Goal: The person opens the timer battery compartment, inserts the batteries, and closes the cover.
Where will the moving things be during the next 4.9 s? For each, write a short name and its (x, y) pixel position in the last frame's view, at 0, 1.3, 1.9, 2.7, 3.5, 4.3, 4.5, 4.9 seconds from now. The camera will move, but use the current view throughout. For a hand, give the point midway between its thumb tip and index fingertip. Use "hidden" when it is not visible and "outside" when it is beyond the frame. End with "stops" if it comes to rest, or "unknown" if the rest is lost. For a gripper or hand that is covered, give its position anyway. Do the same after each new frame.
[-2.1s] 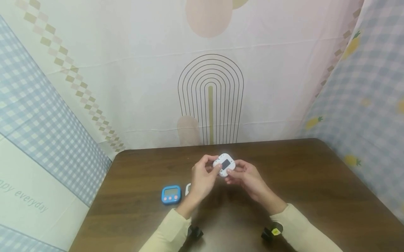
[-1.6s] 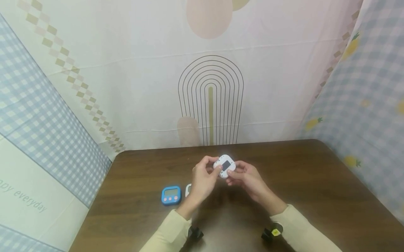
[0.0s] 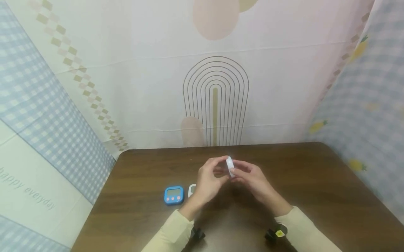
white digital timer: (230, 167) (226, 173) (225, 180) (226, 185) (227, 188) stops
left hand: (231, 166) (229, 171) (227, 180) (227, 185) (225, 189) (226, 186) (224, 184) (217, 185)
right hand: (232, 165) (233, 168) (233, 175) (233, 177) (231, 183) (231, 187) (231, 183) (229, 181)

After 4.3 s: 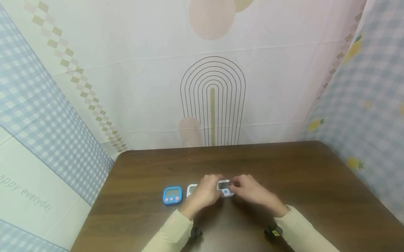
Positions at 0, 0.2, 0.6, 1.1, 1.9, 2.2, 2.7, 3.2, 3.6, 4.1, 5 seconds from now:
white digital timer: (192, 190) (192, 190) (192, 190) (203, 192) (204, 193) (204, 192) (206, 188) (212, 183) (216, 180) (220, 178) (227, 175)
left hand: (225, 186) (222, 183) (215, 185) (209, 191) (208, 195) (208, 194) (211, 188) (218, 180) (221, 178) (225, 175) (229, 172)
right hand: (229, 187) (229, 182) (227, 180) (227, 179) (227, 179) (227, 179) (227, 179) (226, 178) (225, 177) (225, 175) (228, 171)

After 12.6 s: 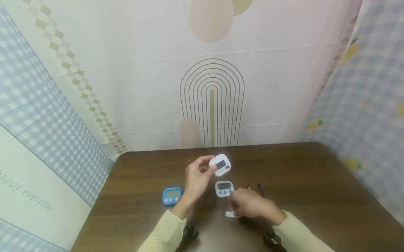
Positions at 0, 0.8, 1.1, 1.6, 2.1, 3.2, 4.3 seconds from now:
right hand: (236, 213) (238, 211) (239, 207) (243, 201) (247, 194) (248, 189) (245, 186)

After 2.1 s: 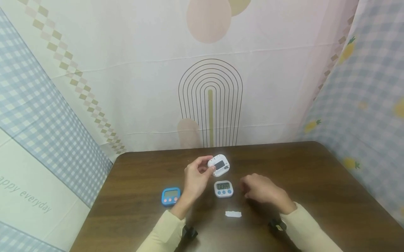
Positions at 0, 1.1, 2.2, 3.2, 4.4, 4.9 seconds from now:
small black battery: hidden (248, 187) (243, 183) (239, 173) (236, 171) (232, 169)
right hand: (246, 193) (247, 189) (244, 186) (240, 176) (236, 169) (234, 168)

